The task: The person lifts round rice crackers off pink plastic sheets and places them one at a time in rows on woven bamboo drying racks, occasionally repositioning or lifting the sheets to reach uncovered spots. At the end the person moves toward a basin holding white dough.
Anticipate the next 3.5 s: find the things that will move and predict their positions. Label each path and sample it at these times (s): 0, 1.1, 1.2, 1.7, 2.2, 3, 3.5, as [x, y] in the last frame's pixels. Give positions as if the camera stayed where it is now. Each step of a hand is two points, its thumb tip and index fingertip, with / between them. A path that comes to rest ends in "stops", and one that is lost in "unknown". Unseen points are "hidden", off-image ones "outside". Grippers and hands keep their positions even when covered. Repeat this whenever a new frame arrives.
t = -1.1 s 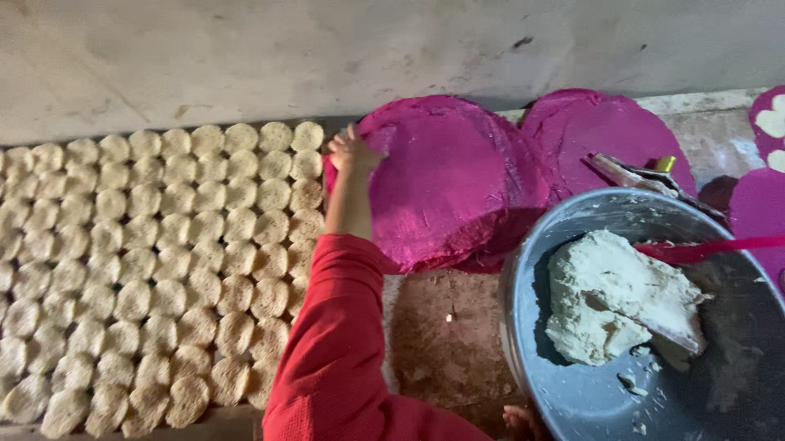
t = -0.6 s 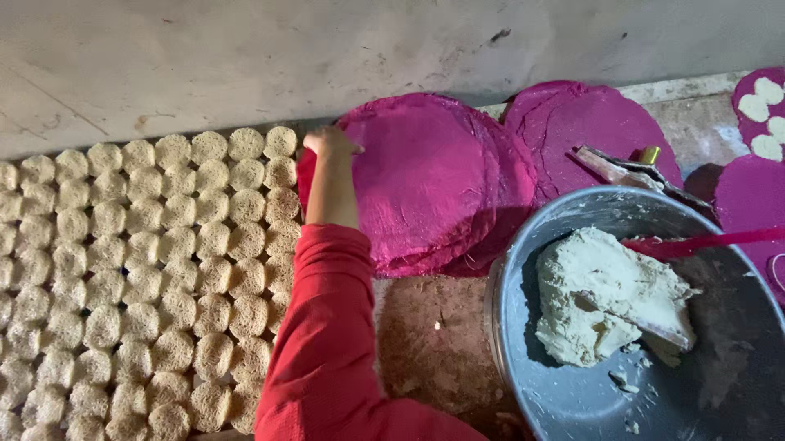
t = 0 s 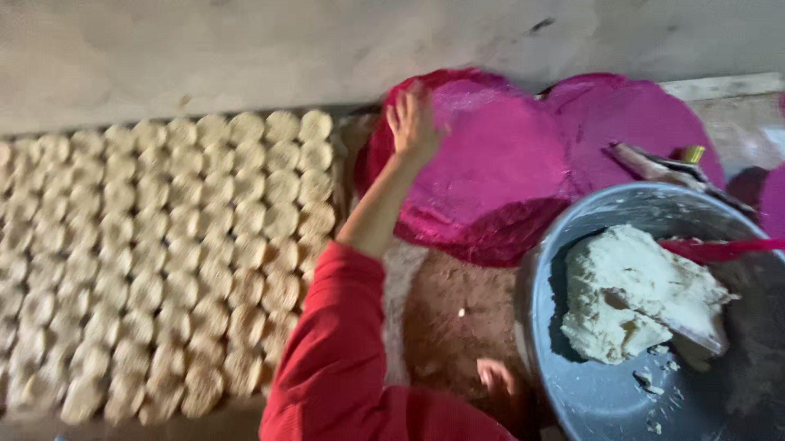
woven bamboo rack of round rice crackers: [141, 269] [111, 277] [111, 278] [69, 278] [77, 275] [70, 275] [58, 281]
stack of round pink plastic sheets: [469, 165] [463, 149] stops
left hand: [450, 127]/[429, 90] [164, 372]/[156, 359] [162, 371]/[153, 360] [159, 359]/[149, 348] [165, 359]/[150, 350] [122, 371]/[119, 362] [136, 368]/[126, 360]
right hand: [484, 370]/[479, 364] [333, 281]/[340, 258] [333, 279]/[340, 256] [329, 267]/[335, 243] [339, 264]/[344, 242] [289, 260]/[306, 216] [299, 274]/[314, 243]

